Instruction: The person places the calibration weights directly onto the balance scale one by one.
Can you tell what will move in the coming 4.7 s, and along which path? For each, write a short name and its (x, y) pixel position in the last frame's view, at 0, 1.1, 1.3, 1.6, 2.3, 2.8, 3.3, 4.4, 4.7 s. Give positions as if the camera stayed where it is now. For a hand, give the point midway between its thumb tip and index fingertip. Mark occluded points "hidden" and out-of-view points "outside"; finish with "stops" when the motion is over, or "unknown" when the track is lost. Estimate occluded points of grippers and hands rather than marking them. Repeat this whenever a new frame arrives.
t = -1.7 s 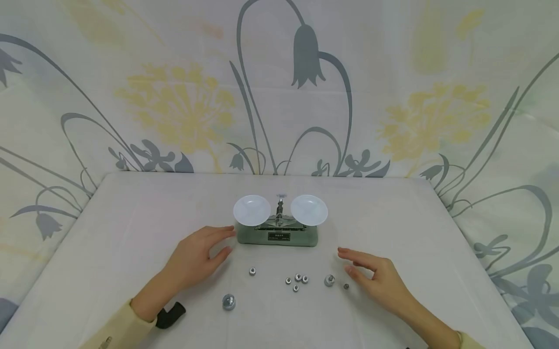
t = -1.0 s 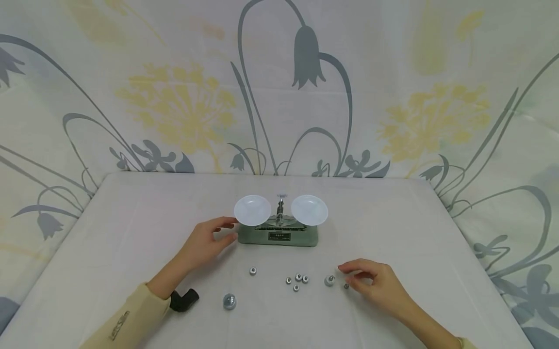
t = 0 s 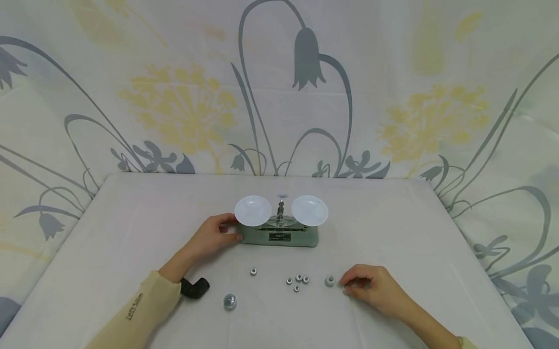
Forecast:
tiny silver calibration weight: (346, 286) (346, 286) (346, 286) (347, 283) (350, 274) (351, 257) (348, 238) (320, 210) (312, 208)
right hand: (344, 286) (345, 287) (345, 286) (347, 284) (350, 273) (353, 257) (349, 238) (323, 211) (313, 208)

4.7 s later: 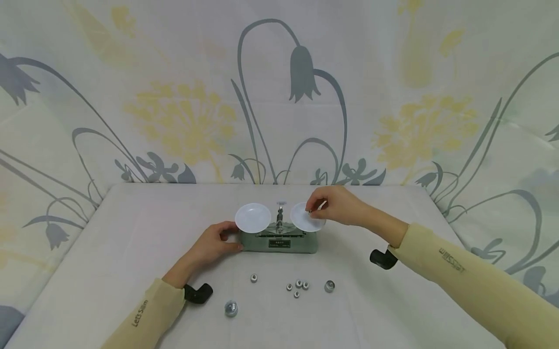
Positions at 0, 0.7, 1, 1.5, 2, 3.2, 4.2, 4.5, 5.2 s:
tiny silver calibration weight: (310, 213) (301, 218) stops
right hand: (311, 214) (303, 218) (304, 216) (313, 211) (326, 217) (333, 267) (331, 287) stops

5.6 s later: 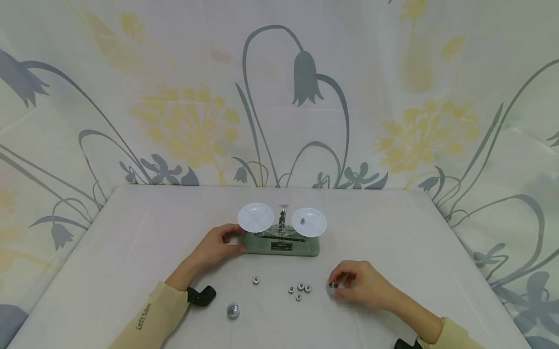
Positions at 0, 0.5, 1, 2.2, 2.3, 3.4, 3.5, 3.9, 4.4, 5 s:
medium silver calibration weight: (333, 287) (337, 274) (339, 262) (333, 233) (333, 231) (316, 220) (315, 220) stops
right hand: (333, 286) (337, 274) (340, 261) (334, 233) (333, 231) (318, 219) (317, 219) (314, 219) (314, 220) (321, 217)

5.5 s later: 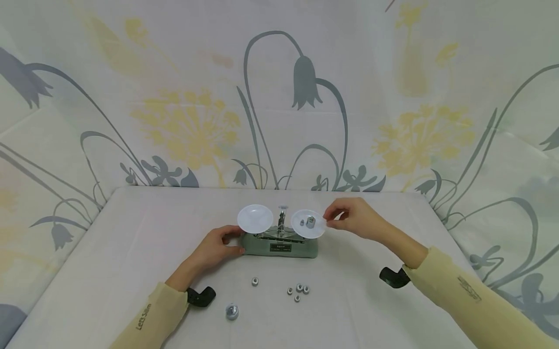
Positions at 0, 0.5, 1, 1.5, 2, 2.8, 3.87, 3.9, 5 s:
small silver calibration weight: (306, 290) (306, 290) (306, 290) (306, 290) (306, 290) (306, 289) (306, 289) (306, 289) (314, 276)
right hand: (328, 222) (333, 232) (332, 244) (327, 259) (316, 275) (306, 289) (306, 290) (306, 290) (315, 276)

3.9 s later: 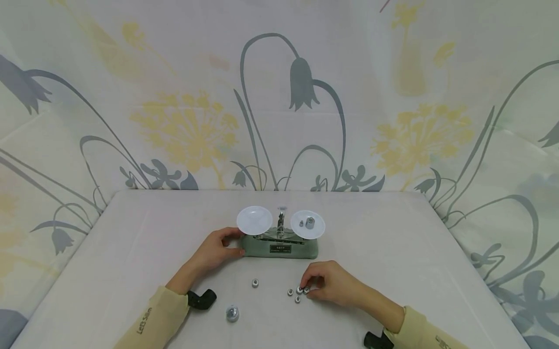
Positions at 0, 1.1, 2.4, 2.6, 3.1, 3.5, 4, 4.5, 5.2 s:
small silver calibration weight: (307, 290) (314, 277) (321, 241) (321, 235) (317, 228) stops
right hand: (306, 291) (315, 277) (322, 242) (322, 236) (319, 229) (318, 228) (315, 227) (315, 226) (324, 227)

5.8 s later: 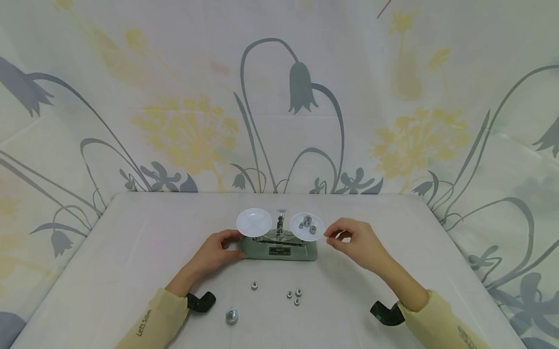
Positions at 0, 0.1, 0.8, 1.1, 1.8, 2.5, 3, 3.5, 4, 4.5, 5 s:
small silver calibration weight: (298, 292) (298, 292) (298, 292) (298, 292) (298, 292) (299, 293) (299, 292) (302, 284) (307, 277) (311, 269) (316, 259)
right hand: (328, 239) (327, 242) (316, 267) (309, 276) (302, 292) (299, 294) (300, 292) (304, 284) (308, 276) (312, 269) (317, 258)

